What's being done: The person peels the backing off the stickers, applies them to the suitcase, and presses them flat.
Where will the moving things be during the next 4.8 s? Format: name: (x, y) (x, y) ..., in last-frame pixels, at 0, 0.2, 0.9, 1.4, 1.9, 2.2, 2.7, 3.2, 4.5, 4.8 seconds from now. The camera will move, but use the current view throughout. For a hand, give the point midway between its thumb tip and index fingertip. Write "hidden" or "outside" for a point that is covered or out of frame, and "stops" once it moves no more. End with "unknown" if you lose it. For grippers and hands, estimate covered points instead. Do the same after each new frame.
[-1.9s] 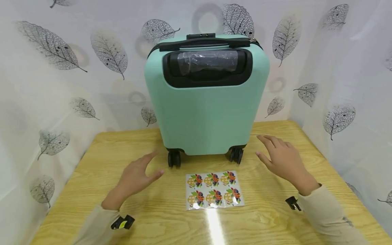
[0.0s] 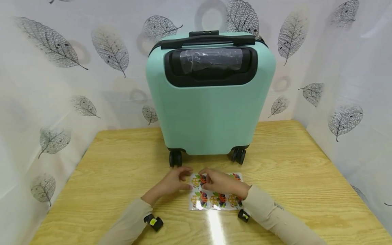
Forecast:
right hand: (200, 181) (200, 182) (198, 183) (195, 184) (195, 183) (194, 184) (194, 184) (196, 185) (204, 180) (210, 177)

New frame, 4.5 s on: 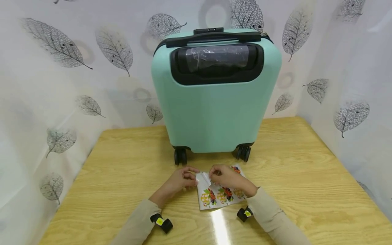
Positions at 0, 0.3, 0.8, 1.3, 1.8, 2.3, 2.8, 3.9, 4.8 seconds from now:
colorful fruit sticker: (205, 178) (209, 176) (220, 170) (221, 171) (221, 171) (221, 165) (217, 164) (210, 161) (212, 161)
left hand: (199, 178) (198, 178) (195, 177) (192, 178) (198, 178) (210, 171) (216, 174) (213, 170) (206, 165)
right hand: (209, 177) (215, 174) (227, 170) (229, 171) (229, 170) (229, 166) (225, 165) (215, 164) (215, 163)

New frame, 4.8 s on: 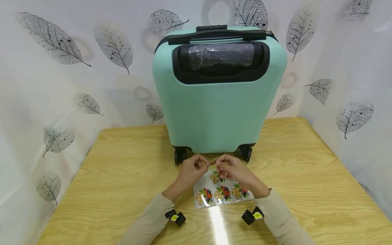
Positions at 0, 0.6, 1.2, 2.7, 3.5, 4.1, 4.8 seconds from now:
colorful fruit sticker: (213, 162) (213, 159) (213, 159) (203, 132) (204, 110) (200, 104) (191, 101)
left hand: (207, 165) (206, 163) (205, 162) (194, 134) (195, 113) (190, 106) (182, 104)
right hand: (216, 164) (223, 163) (221, 162) (211, 135) (212, 114) (207, 107) (200, 104)

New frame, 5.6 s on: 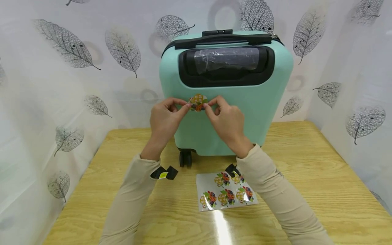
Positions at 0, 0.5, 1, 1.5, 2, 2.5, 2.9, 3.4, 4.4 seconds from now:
left hand: (188, 105) (188, 104) (189, 103) (187, 103) (191, 103) (194, 98) (193, 101) (194, 109) (194, 125)
right hand: (207, 105) (208, 105) (209, 105) (209, 107) (203, 108) (199, 103) (201, 103) (202, 112) (206, 125)

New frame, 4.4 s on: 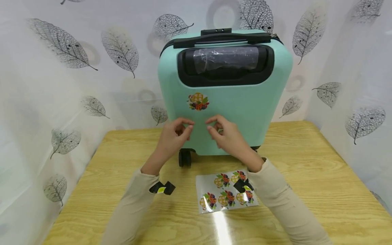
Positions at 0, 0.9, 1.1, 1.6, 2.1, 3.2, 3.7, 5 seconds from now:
left hand: (193, 126) (191, 167) (193, 171) (199, 178) (202, 182) (206, 184) (209, 180) (211, 179)
right hand: (206, 126) (222, 161) (223, 166) (226, 176) (223, 182) (218, 183) (216, 183) (212, 179)

